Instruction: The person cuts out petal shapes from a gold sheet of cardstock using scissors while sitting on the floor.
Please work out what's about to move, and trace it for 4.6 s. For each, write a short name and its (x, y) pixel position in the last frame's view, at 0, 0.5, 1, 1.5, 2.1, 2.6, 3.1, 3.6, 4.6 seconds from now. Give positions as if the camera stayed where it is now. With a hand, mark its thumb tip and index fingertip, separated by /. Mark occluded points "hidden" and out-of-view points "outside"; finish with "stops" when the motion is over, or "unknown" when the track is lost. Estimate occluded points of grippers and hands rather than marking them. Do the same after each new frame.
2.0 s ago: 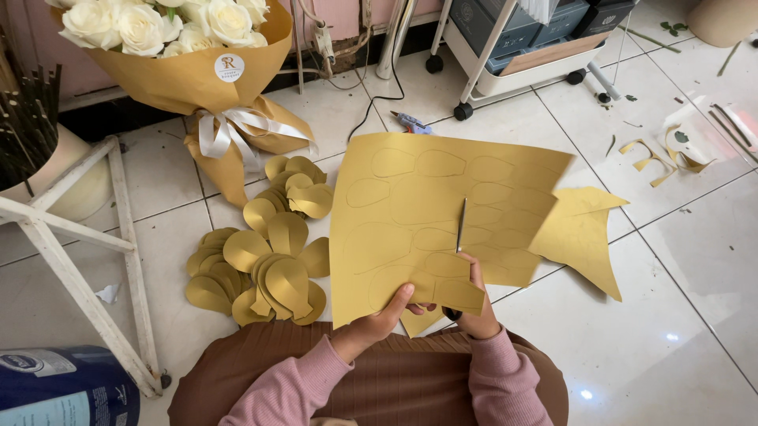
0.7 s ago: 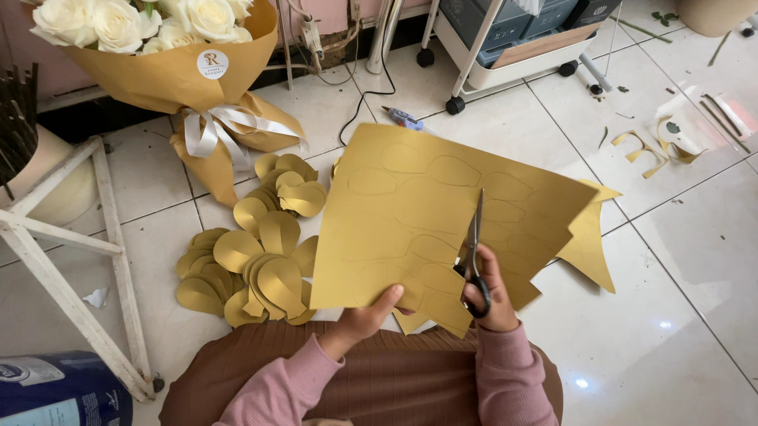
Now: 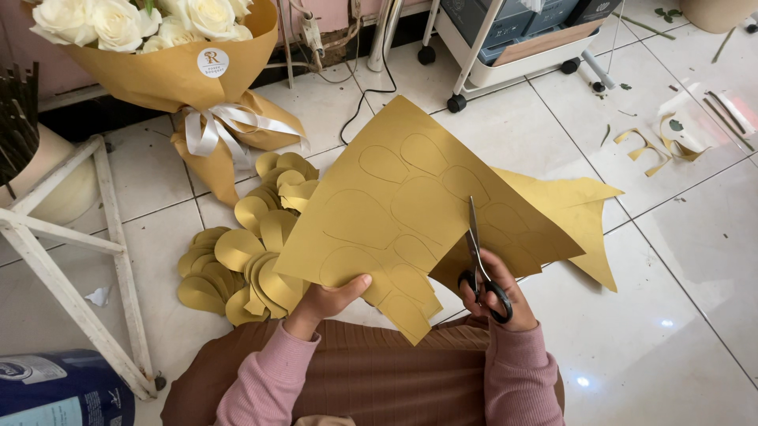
black-handled scissors: (477, 260) (476, 258) (480, 254) (477, 278) (483, 278) (481, 277) (467, 253) (459, 235) (425, 259)
gold cardstock sheet with traced petals: (409, 219) (408, 219) (412, 218) (420, 230) (435, 244) (437, 246) (425, 238) (375, 190) (350, 218)
left hand: (366, 279)/(364, 244) (361, 279)/(361, 240) (384, 282)/(393, 280) (398, 295)/(408, 304) (423, 312)/(436, 321) (424, 313)/(436, 328) (415, 304)/(424, 303) (376, 253)/(374, 239) (326, 233)/(318, 234)
right hand: (490, 298)/(478, 249) (487, 298)/(477, 247) (487, 295)/(481, 245) (470, 286)/(479, 244) (472, 283)/(482, 241) (462, 289)/(477, 252) (461, 257)/(475, 229) (447, 245)/(449, 226) (433, 255)/(436, 257)

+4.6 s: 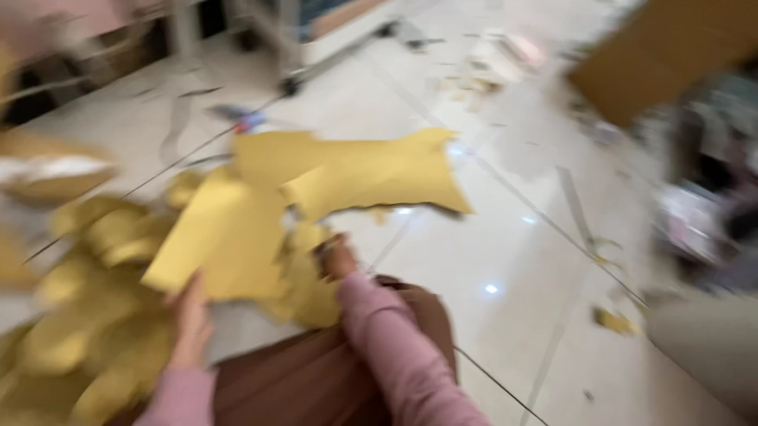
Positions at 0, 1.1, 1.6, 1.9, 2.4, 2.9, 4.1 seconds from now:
black-handled scissors: (323, 251) (345, 255) (350, 256) (328, 218) (353, 224) (343, 220) (335, 227)
gold cardstock sheet with traced petals: (225, 239) (267, 255) (252, 245) (239, 237) (216, 222) (219, 210) (235, 203)
left hand: (202, 265)/(194, 269) (228, 276)/(217, 274) unknown
right hand: (329, 244)/(334, 245) (336, 281)/(340, 272) (342, 282)/(352, 267) (327, 243)/(327, 221) (340, 227)/(340, 222) (339, 235)/(330, 224) (318, 250)/(323, 227)

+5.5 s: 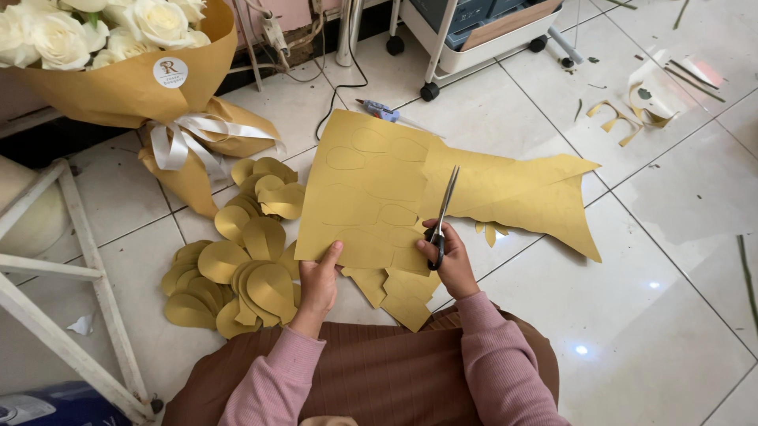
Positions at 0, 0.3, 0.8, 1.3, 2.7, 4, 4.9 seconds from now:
black-handled scissors: (439, 227) (438, 224) (440, 222) (411, 245) (435, 234) (447, 218) (378, 276)
gold cardstock sheet with traced petals: (367, 192) (367, 192) (368, 191) (343, 187) (356, 196) (338, 215) (312, 213)
left hand: (338, 242)/(326, 226) (337, 242)/(324, 225) (335, 241)/(323, 224) (322, 239)/(311, 224) (351, 264)/(344, 255) (358, 258)/(355, 244) (337, 242)/(355, 240)
right hand: (417, 243)/(428, 224) (417, 242)/(426, 221) (419, 239)/(430, 220) (407, 253)/(414, 235) (415, 248)/(429, 226) (433, 229)/(434, 213) (373, 296)/(362, 276)

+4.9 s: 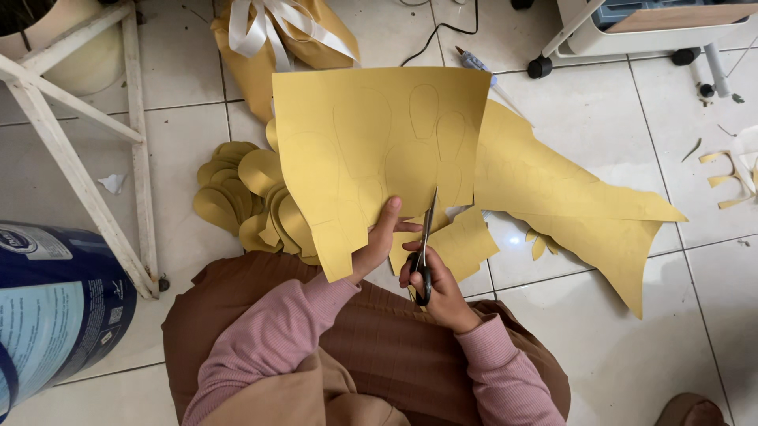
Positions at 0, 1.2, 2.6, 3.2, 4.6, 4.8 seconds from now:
black-handled scissors: (423, 253) (576, 226) (428, 254) (432, 253) (437, 249) (441, 249)
gold cardstock sheet with traced petals: (377, 160) (485, 160) (424, 136) (438, 148) (450, 160) (458, 166)
left hand: (393, 202)/(410, 206) (417, 264)/(425, 202) (370, 184)/(368, 187) (382, 189)/(382, 190) (394, 203)/(390, 208) (403, 205)/(398, 209)
right hand: (412, 272)/(405, 246) (524, 231)/(560, 219) (420, 276)/(421, 235) (425, 275)/(426, 232) (430, 273)/(443, 231) (433, 272)/(448, 226)

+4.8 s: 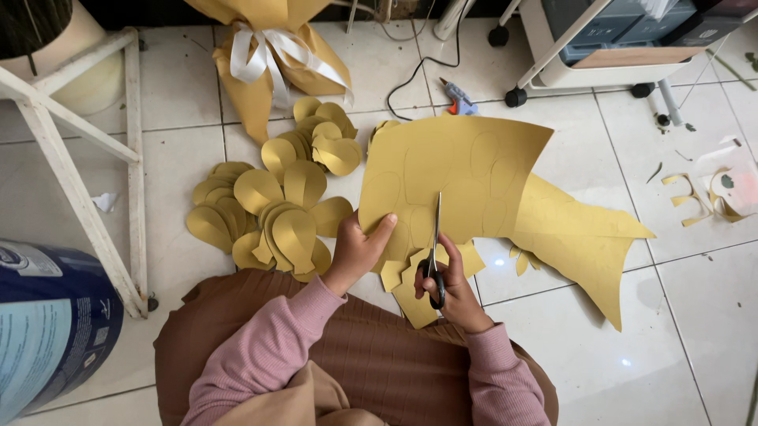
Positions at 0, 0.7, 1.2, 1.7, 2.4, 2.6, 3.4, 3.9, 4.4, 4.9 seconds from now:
black-handled scissors: (434, 258) (444, 262) (450, 264) (447, 269) (463, 247) (465, 246) (467, 233) (453, 231) (460, 235) (460, 243)
gold cardstock sheet with traced petals: (448, 180) (452, 192) (453, 194) (449, 194) (459, 210) (461, 213) (452, 218) (412, 221) (403, 193) (350, 176)
left hand: (398, 216)/(393, 220) (410, 229)/(406, 226) (414, 232)/(411, 230) (416, 237)/(412, 229) (417, 243)/(413, 235) (420, 247)/(417, 234) (419, 249)/(415, 243) (406, 241)/(401, 238) (400, 237)/(403, 235) (365, 208)/(366, 199)
right hand: (427, 281)/(439, 237) (432, 281)/(445, 236) (432, 277)/(446, 234) (431, 273)/(446, 235) (464, 273)/(452, 231) (469, 268)/(457, 227) (463, 246)/(462, 226) (452, 234)/(445, 230) (433, 251)/(448, 232) (440, 260)/(447, 230)

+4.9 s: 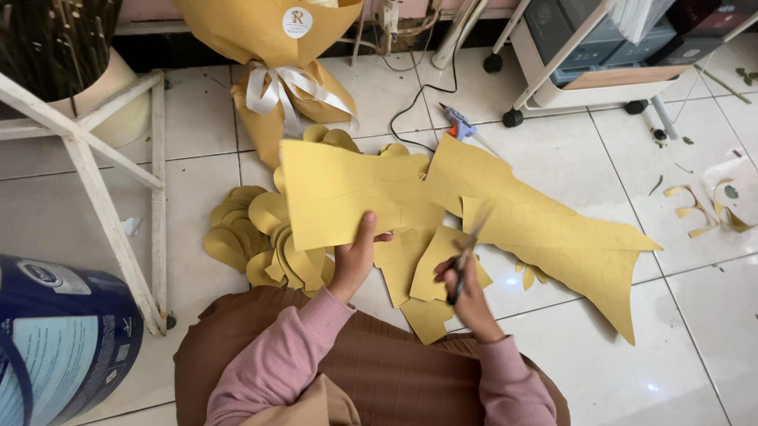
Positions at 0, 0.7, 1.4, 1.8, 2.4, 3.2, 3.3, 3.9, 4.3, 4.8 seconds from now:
black-handled scissors: (464, 256) (417, 282) (420, 282) (419, 281) (422, 281) (439, 283) stops
gold cardstock sheet with traced petals: (358, 195) (376, 209) (378, 210) (378, 209) (377, 209) (387, 199) (395, 203) (406, 209) (404, 208) (396, 206)
left hand: (373, 225)/(373, 216) (391, 231)/(392, 255) (392, 231)/(397, 249) (394, 232)/(397, 251) (393, 231)/(397, 255) (397, 232)/(397, 214) (404, 240)/(403, 218) (408, 250)/(411, 230) stops
right hand: (445, 272)/(451, 244) (406, 308)/(402, 272) (410, 309)/(405, 273) (407, 307)/(404, 274) (406, 306)/(406, 275) (451, 313)/(418, 279) (459, 311)/(421, 278) (460, 313)/(423, 282) (459, 314)/(424, 283) (449, 310)/(422, 275)

